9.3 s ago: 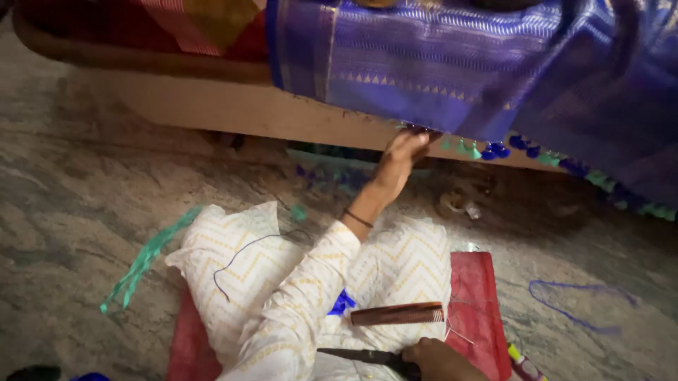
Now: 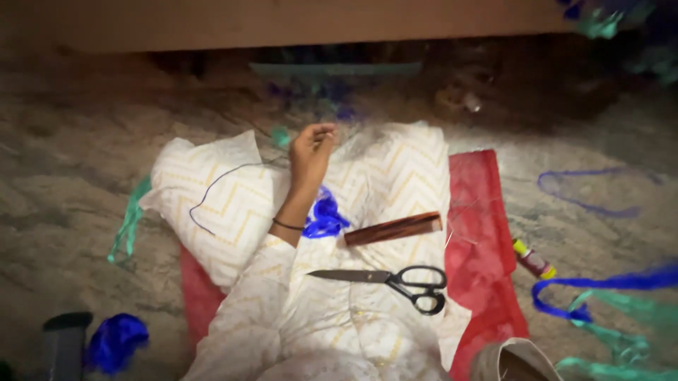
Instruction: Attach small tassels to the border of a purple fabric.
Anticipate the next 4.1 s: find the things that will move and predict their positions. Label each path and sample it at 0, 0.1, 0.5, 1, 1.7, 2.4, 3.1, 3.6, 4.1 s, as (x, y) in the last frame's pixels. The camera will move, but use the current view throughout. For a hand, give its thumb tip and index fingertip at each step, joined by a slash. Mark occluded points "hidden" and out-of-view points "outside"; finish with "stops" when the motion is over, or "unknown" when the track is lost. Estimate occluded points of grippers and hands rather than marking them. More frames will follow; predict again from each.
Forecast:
mint green thread bundle: (623, 355) (623, 355) (623, 355) (641, 369) (630, 292) (367, 130) (219, 66) (158, 68) (89, 71)
brown comb: (393, 230) (393, 230) (393, 230) (408, 222) (391, 225) (391, 225) (391, 225) (305, 178) (357, 201)
left hand: (331, 134)/(333, 127) (328, 140)/(330, 133) (331, 192)/(333, 187) (385, 252)/(385, 222) (483, 262)/(499, 223) (309, 107)/(308, 104) (200, 7)/(196, 21) unknown

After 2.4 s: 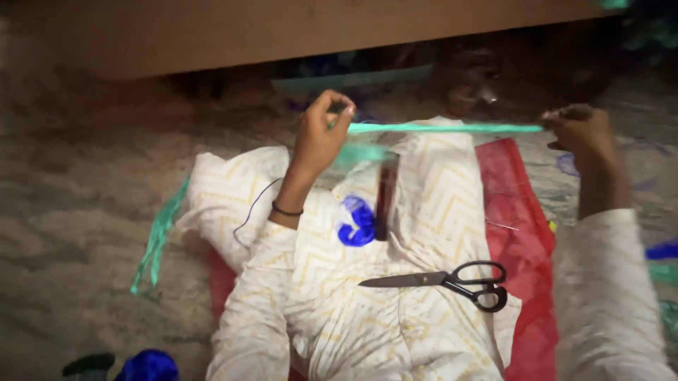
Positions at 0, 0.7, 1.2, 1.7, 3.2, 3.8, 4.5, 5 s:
mint green thread bundle: (424, 128) (282, 70) (221, 76) (152, 83) (355, 139) (353, 127) (370, 152) (391, 160)
brown comb: (386, 198) (386, 198) (339, 184) (397, 203) (414, 204) (454, 177) (448, 170) (460, 166)
left hand: (351, 110)/(349, 107) (242, 13)/(235, 28) unknown
right hand: (546, 115)/(549, 115) (410, 113)/(404, 115) (332, 180)/(342, 162) (386, 190)/(381, 190) (423, 202)/(421, 192) (460, 176)/(461, 157) (471, 170)/(471, 171) (475, 166)/(477, 156)

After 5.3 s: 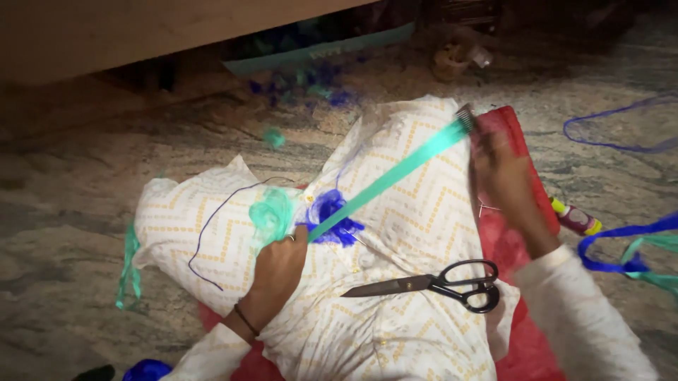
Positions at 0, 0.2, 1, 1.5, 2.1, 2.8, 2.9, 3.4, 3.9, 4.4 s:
mint green thread bundle: (371, 192) (371, 193) (374, 188) (367, 189) (365, 193) (367, 193) (368, 192) (365, 192) (339, 199) (250, 178)
brown comb: (477, 135) (497, 145) (517, 133) (510, 141) (453, 154) (437, 140) (478, 108) (462, 129) (506, 173) (477, 184)
left hand: (291, 247)/(295, 242) (291, 247)/(296, 242) (295, 244)/(298, 241) (291, 241)/(295, 239) (290, 245)/(294, 242) (293, 246)/(296, 244) (293, 247)/(296, 244) (292, 244)/(295, 243) (262, 214)/(262, 211) (199, 156)/(194, 142)
right hand: (481, 151)/(484, 149) (485, 157)/(489, 147) (502, 139)/(505, 136) (500, 151)/(501, 146) (469, 154)/(465, 144) (454, 144)/(450, 128) (477, 122)/(477, 108) (470, 134)/(470, 119) (504, 140)/(513, 135) (300, 184)/(295, 185)

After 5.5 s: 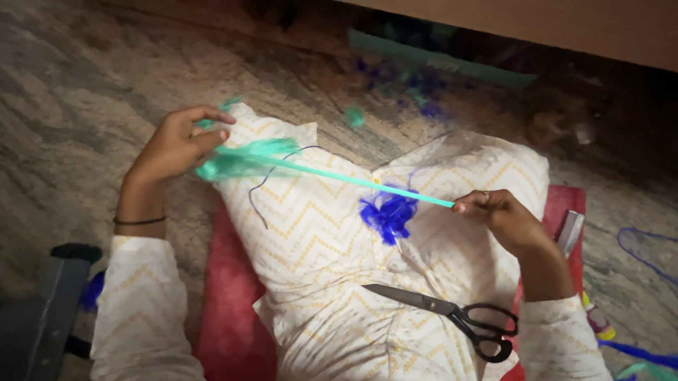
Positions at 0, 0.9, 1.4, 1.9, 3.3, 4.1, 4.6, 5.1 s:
mint green thread bundle: (328, 176) (350, 182) (397, 193) (350, 200) (428, 210) (424, 217) stops
brown comb: (567, 238) (567, 238) (567, 238) (567, 238) (600, 237) (612, 220) (517, 228) (574, 205)
left hand: (227, 137)/(232, 125) (238, 129)/(242, 121) (349, 181)/(354, 173) (284, 157)/(283, 145) (358, 197)/(361, 194) (342, 210)/(349, 207) stops
right hand: (463, 209)/(456, 210) (508, 238)/(504, 233) (500, 228)/(496, 210) (439, 235)/(430, 227) (571, 267)/(581, 262) (586, 238)/(567, 239) (537, 246)/(539, 240) (555, 232)/(561, 224)

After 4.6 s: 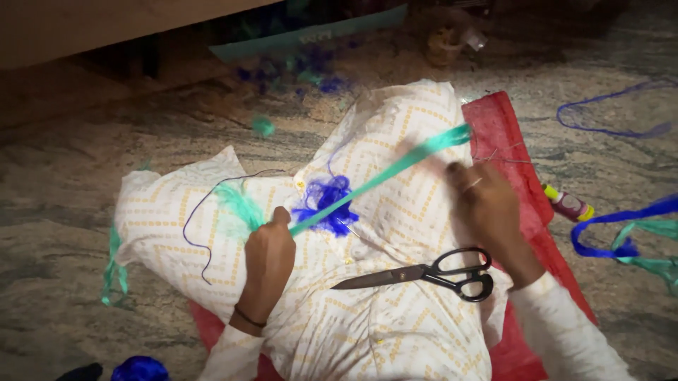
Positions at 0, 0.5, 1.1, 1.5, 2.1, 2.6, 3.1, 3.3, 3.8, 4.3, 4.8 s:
mint green thread bundle: (355, 194) (356, 190) (355, 191) (358, 188) (356, 189) (355, 191) (352, 194) (353, 191) (333, 198) (219, 244) (244, 238)
brown comb: (436, 166) (478, 118) (481, 135) (450, 121) (457, 148) (490, 142) (478, 158) (467, 170) (512, 191) stops
left hand: (280, 226)/(284, 221) (280, 228)/(282, 226) (279, 229)/(281, 223) (279, 230)/(283, 227) (273, 234)/(276, 232) (272, 235)/(275, 232) (269, 236)/(273, 234) (270, 236)/(273, 235) (262, 225)/(259, 226) (106, 249)/(84, 262) (106, 250)/(90, 261)
right hand: (464, 174)/(463, 167) (475, 150)/(477, 140) (483, 144)/(482, 111) (469, 138)/(470, 118) (482, 152)/(484, 135) (490, 168)/(495, 154) (490, 179)/(492, 168) (498, 180)/(502, 173) (459, 194)/(462, 179) (378, 214)/(371, 212) (418, 204)/(411, 202)

